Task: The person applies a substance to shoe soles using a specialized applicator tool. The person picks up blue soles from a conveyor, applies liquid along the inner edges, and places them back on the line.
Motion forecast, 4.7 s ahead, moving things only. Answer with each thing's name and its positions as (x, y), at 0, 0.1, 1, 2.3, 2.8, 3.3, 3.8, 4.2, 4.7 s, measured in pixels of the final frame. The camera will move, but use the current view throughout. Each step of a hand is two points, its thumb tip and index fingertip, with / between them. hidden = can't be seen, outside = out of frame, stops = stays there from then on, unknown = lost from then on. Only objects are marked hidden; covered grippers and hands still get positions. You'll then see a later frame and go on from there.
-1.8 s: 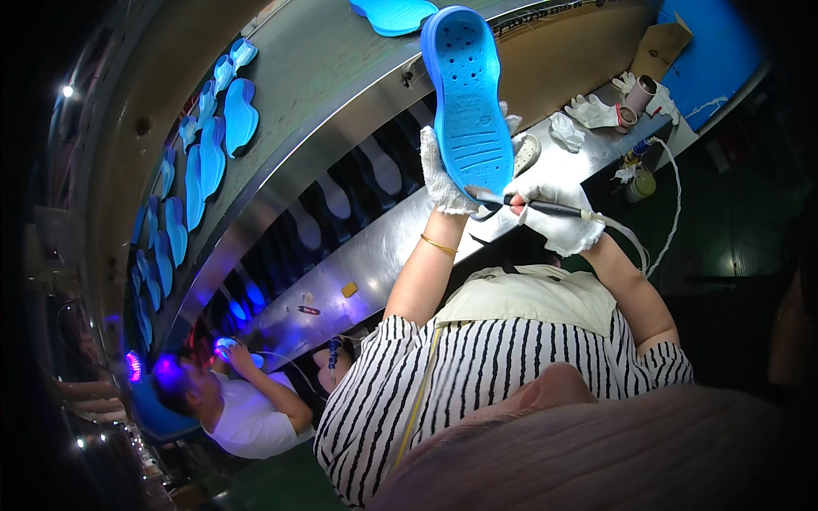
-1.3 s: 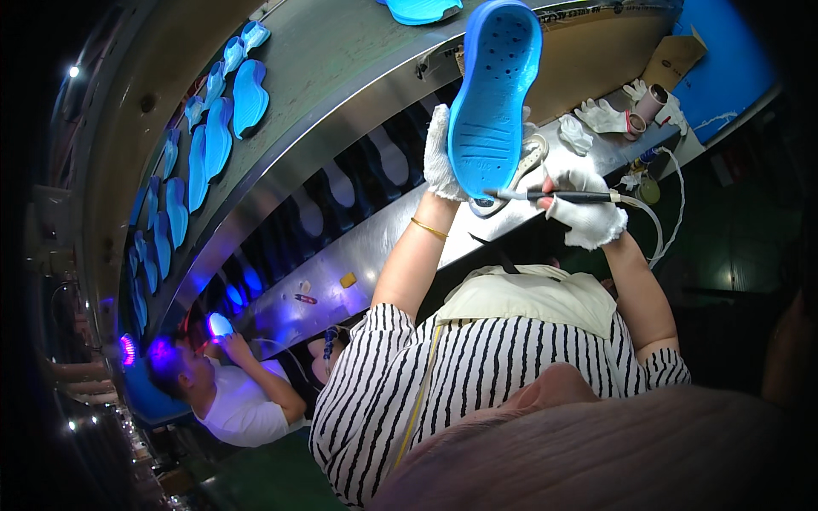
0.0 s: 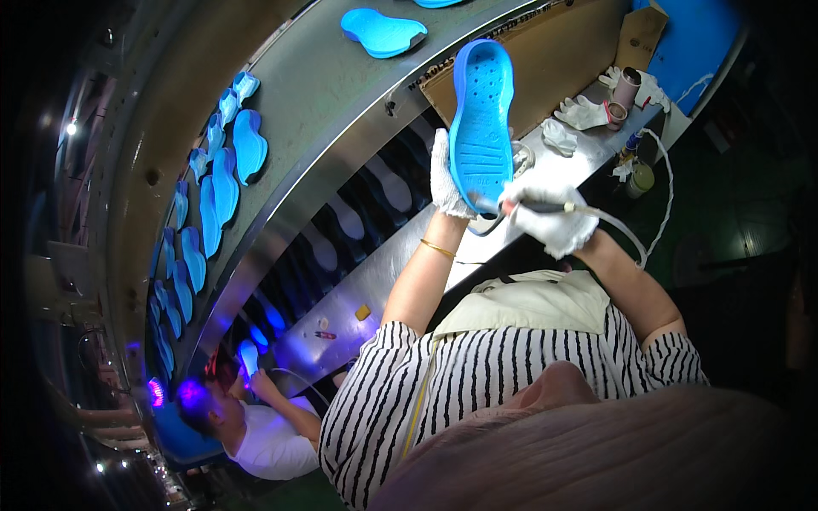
applicator brush with hose: (530, 207) (527, 213) (546, 138) (526, 153) (511, 167) (488, 187) (521, 169) (540, 161) (505, 153)
blue shoe sole: (483, 125) (480, 127) (493, 145) (306, 87) stops
blue shoe sole: (249, 146) (249, 146) (249, 146) (249, 146) (249, 146) (249, 141) (271, 222) (421, 230) (480, 204)
left hand: (439, 130)/(497, 121) (437, 134)/(495, 121) (446, 147)/(501, 141) (371, 119)/(356, 94) (245, 199)/(227, 191) (281, 163)/(272, 153) (178, 254)/(193, 240) (354, 190)/(419, 166) (412, 177)/(470, 152)
right hand: (514, 210)/(511, 205) (512, 224)/(509, 221) (540, 156)/(538, 147) (527, 160)/(533, 146) (512, 176)/(516, 163) (478, 196)/(482, 182) (505, 176)/(505, 162) (521, 167)/(524, 152) (488, 157)/(490, 145)

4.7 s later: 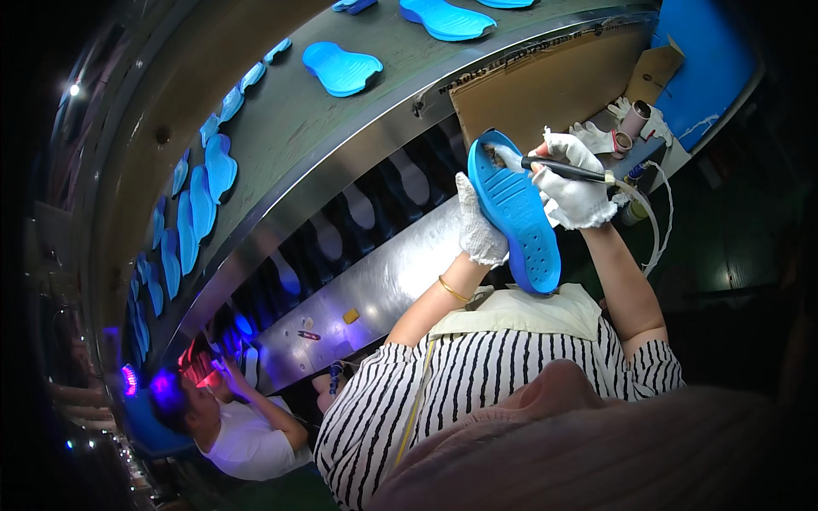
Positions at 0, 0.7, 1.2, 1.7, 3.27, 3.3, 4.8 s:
applicator brush with hose: (550, 166) (514, 213) (538, 234) (563, 214) (540, 218) (538, 213) (535, 231)
blue shoe sole: (515, 212) (478, 213) (497, 206) (481, 161) (486, 184) (485, 184) (494, 195)
left hand: (451, 175)/(507, 160) (418, 172)/(481, 162) (455, 192)/(512, 197) (427, 169)/(512, 142) (481, 142)/(488, 152) (480, 142)/(489, 151) (449, 168)/(505, 160)
right hand: (534, 167)/(536, 156) (501, 219)/(500, 207) (523, 237)/(521, 226) (541, 220)/(540, 215) (527, 236)/(527, 228) stops

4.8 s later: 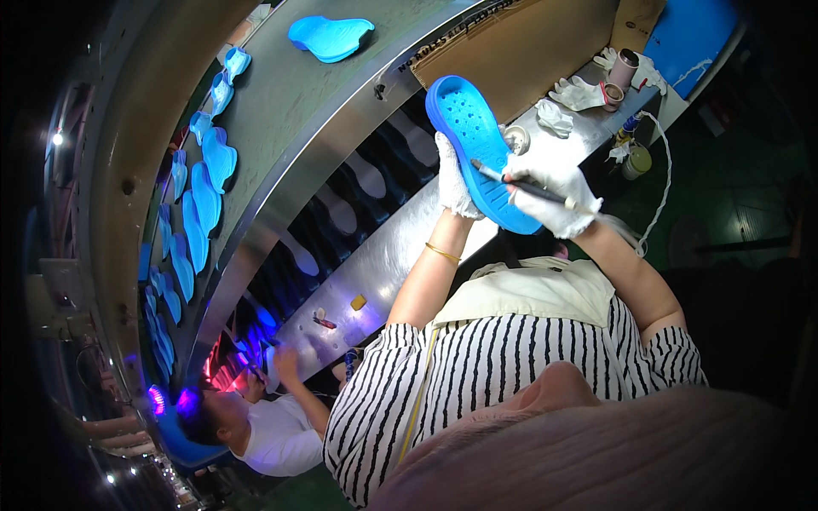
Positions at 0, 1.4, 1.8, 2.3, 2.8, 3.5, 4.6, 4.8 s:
applicator brush with hose: (524, 187) (535, 188) (543, 198) (538, 195) (558, 189) (511, 212) (520, 206) (493, 195)
blue shoe sole: (481, 156) (464, 103) (486, 102) (529, 150) (521, 147) (487, 134) (440, 126) (425, 113)
left hand: (433, 136)/(489, 120) (401, 139)/(471, 110) (421, 126)/(488, 108) (493, 131)/(512, 142) (476, 129)/(513, 143) (442, 155)/(491, 135) (389, 158)/(428, 129) (358, 155)/(407, 120)
right hand: (515, 195)/(512, 181) (524, 204)/(519, 199) (534, 211)/(533, 201) (532, 213)/(526, 205) (549, 206)/(543, 197) (499, 213)/(501, 207) (501, 198)/(496, 197) (488, 208)/(480, 202)

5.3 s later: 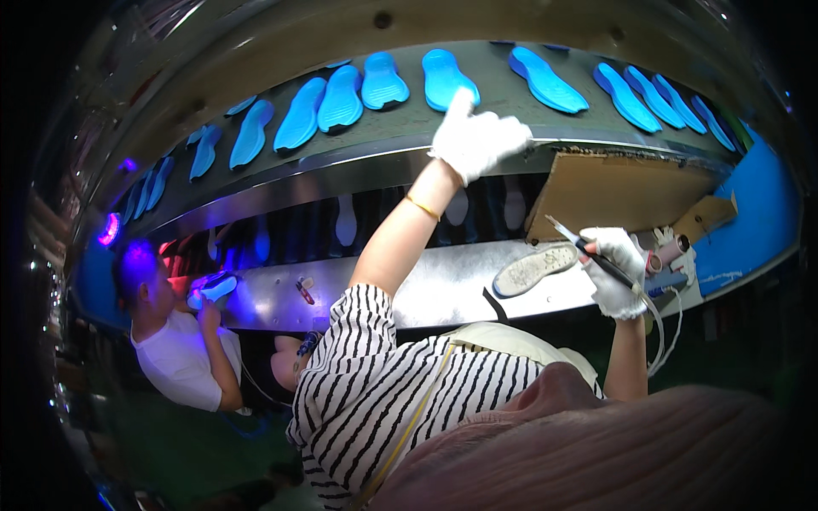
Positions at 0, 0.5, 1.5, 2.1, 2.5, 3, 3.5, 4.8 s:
applicator brush with hose: (594, 254) (578, 251) (571, 252) (566, 247) (536, 283) (546, 297) (543, 292) (560, 268)
blue shoe sole: (382, 80) (382, 80) (491, 269) (526, 270) (506, 268) (512, 250) (482, 206) (521, 236)
left hand: (468, 95)/(499, 100) (379, 113)/(371, 99) (452, 195)/(512, 211) (491, 221)/(531, 226) (471, 215)/(520, 228) (475, 234)/(536, 250) (433, 215)/(516, 197) (530, 203)/(534, 219)
right hand: (587, 256)/(592, 250) (572, 256)/(578, 248) (561, 253)/(568, 243) (550, 249)/(557, 240) (527, 285)/(534, 276) (536, 299)/(543, 292) (533, 296)/(537, 290) (551, 283)/(552, 277)

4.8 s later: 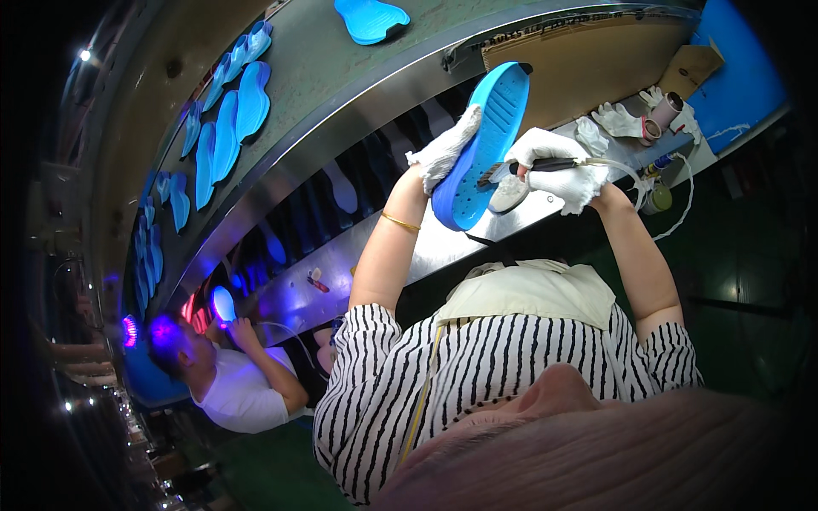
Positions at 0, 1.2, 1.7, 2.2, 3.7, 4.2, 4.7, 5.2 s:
applicator brush with hose: (534, 166) (519, 196) (525, 199) (549, 169) (518, 215) (521, 199) (555, 192) (519, 190)
blue shoe sole: (482, 146) (489, 172) (463, 163) (471, 139) (491, 123) (512, 158) (504, 143) (472, 135)
left hand: (476, 109)/(493, 122) (436, 147)/(490, 130) (402, 142)/(466, 123) (406, 158)/(485, 122) (430, 112)/(489, 111) (477, 124)/(503, 139) (452, 119)/(500, 131) (422, 140)/(487, 122)
right hand: (530, 185)/(528, 179) (514, 202)/(510, 186) (517, 207)/(511, 195) (533, 175)/(531, 166) (509, 222)/(508, 216) (519, 215)/(516, 204) (538, 207)/(536, 199) (504, 201)/(502, 194)

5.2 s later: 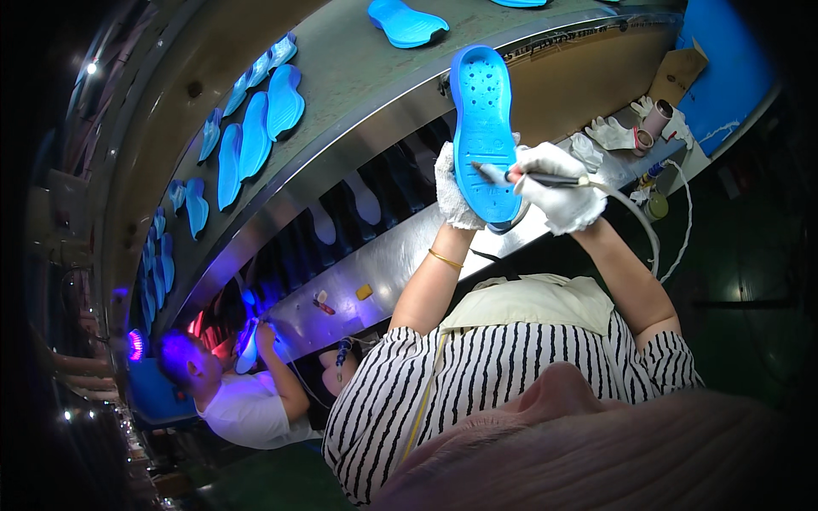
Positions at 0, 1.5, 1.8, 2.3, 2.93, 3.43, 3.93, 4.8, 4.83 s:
applicator brush with hose: (530, 176) (558, 150) (542, 184) (538, 185) (540, 177) (532, 177) (474, 168) (507, 220) (508, 222)
blue shoe sole: (486, 135) (373, 84) (328, 62) stops
blue shoe sole: (284, 101) (284, 101) (284, 101) (284, 101) (254, 142) (428, 238) (477, 210) (458, 227) (461, 226)
blue shoe sole: (254, 135) (254, 135) (254, 135) (249, 128) (229, 161) stops
blue shoe sole: (230, 166) (230, 166) (230, 166) (227, 165) (212, 184) stops
left hand: (443, 141)/(498, 125) (338, 99)/(404, 64) (363, 65)/(394, 53) (300, 130)/(284, 117) (233, 163)/(234, 151) (349, 191)/(413, 164) (403, 189)/(448, 158) (404, 214)/(463, 194) (411, 217)/(466, 198)
right hand: (517, 187)/(516, 180) (542, 158)/(542, 149) (525, 195)/(526, 184) (530, 192)/(527, 183) (525, 185)/(526, 175) (518, 181)/(518, 166) (461, 180)/(459, 161) (490, 236)/(490, 225) (492, 237)/(493, 225)

